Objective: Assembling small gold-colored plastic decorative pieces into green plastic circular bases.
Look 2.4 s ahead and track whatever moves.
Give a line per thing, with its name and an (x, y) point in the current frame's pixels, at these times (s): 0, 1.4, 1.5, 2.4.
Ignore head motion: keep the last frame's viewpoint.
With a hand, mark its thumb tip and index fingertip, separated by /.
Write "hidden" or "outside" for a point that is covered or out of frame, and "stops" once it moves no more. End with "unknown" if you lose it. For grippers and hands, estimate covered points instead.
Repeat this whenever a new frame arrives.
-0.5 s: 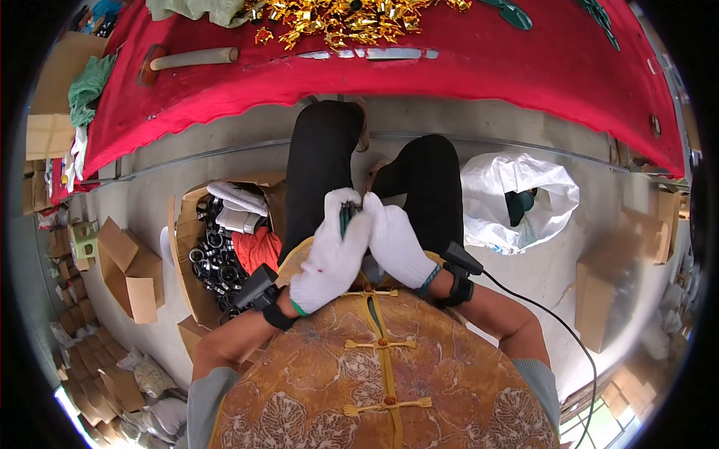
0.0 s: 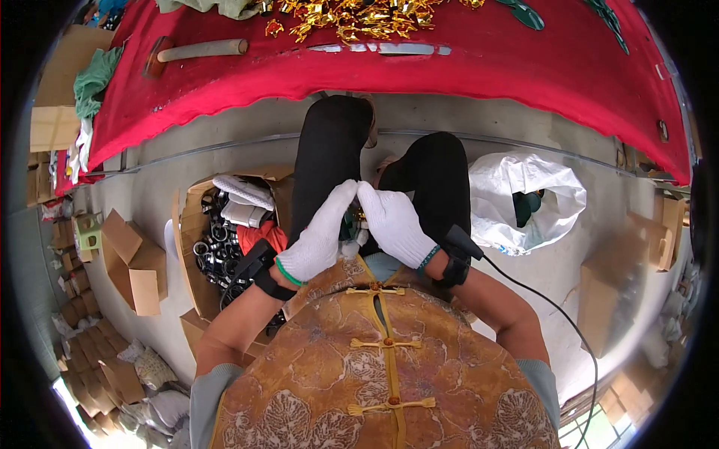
dark green plastic circular base: (352, 223) (358, 249) (359, 243) (329, 200)
left hand: (350, 180)/(364, 206) (371, 199)/(389, 231) (370, 196)/(391, 225) (332, 195)/(341, 172)
right hand: (361, 190)/(362, 210) (376, 251)/(384, 233) (379, 251)/(384, 234) (361, 201)/(365, 196)

